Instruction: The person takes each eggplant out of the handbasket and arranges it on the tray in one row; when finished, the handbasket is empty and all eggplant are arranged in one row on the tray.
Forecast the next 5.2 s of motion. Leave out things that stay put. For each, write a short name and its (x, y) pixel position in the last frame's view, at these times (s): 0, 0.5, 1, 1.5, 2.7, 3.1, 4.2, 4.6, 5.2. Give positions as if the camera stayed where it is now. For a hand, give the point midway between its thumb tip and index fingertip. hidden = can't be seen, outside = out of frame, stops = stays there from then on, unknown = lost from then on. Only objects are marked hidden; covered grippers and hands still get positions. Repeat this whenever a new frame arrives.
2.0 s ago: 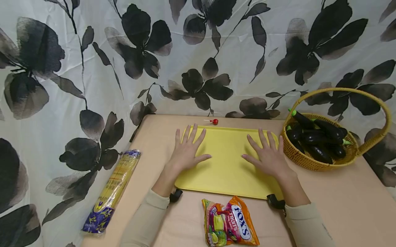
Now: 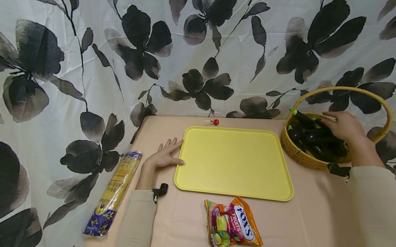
dark purple eggplant with green stem: (330, 126) (331, 125) (332, 124) (324, 125) (254, 134) (240, 136) (214, 147) (206, 149) (202, 149)

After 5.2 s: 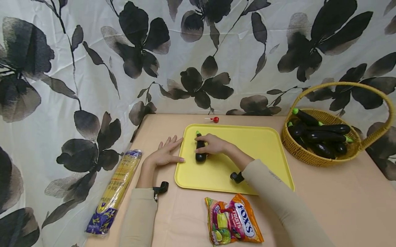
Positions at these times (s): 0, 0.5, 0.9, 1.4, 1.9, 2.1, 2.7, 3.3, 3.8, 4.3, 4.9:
right hand: (193, 146) (191, 146) (196, 140) (219, 128) (238, 126) (244, 127) (283, 116) (308, 120) (321, 124) (324, 129) (322, 131)

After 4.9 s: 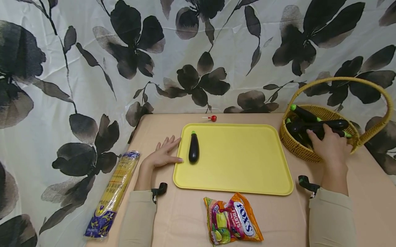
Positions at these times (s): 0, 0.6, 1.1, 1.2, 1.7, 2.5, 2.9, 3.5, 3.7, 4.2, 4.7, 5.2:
dark purple eggplant with green stem: (323, 132) (324, 132) (326, 131) (327, 131) (332, 126) (315, 118) (305, 118) (278, 118) (266, 122) (241, 134) (225, 139) (215, 144)
right hand: (321, 127) (320, 127) (320, 127) (320, 127) (324, 123) (310, 115) (300, 115) (275, 117) (263, 120) (236, 132) (220, 140) (210, 144)

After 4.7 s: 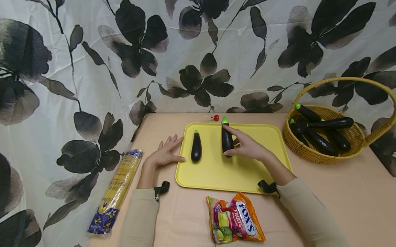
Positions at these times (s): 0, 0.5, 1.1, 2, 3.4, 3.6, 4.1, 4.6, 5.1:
dark purple eggplant with green stem: (226, 138) (217, 142) (211, 145) (207, 149) stops
right hand: (222, 139) (212, 144) (207, 148) (202, 150) (199, 150) (200, 150) (204, 148) (223, 129) (252, 120)

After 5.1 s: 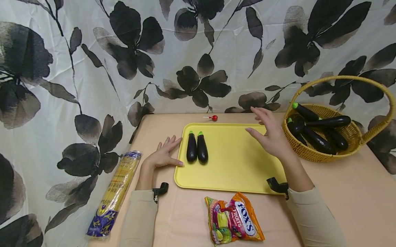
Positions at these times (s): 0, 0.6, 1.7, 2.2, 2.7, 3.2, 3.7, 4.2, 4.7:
dark purple eggplant with green stem: (297, 126) hidden (300, 123) (298, 124) (298, 124) (301, 123) (305, 118) stops
right hand: (249, 119) (271, 113) (298, 117) (298, 120) (296, 120) (299, 118) (305, 116) (309, 117) (314, 124)

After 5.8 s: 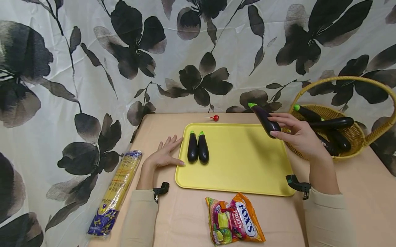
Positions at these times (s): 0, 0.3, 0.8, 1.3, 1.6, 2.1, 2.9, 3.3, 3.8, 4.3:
dark purple eggplant with green stem: (265, 120) (253, 122) (235, 132) (225, 140) (223, 144) (219, 148) (214, 149) (212, 149) stops
right hand: (271, 126) (257, 129) (236, 138) (227, 142) (224, 146) (218, 151) (212, 151) (210, 152) (210, 152) (221, 141)

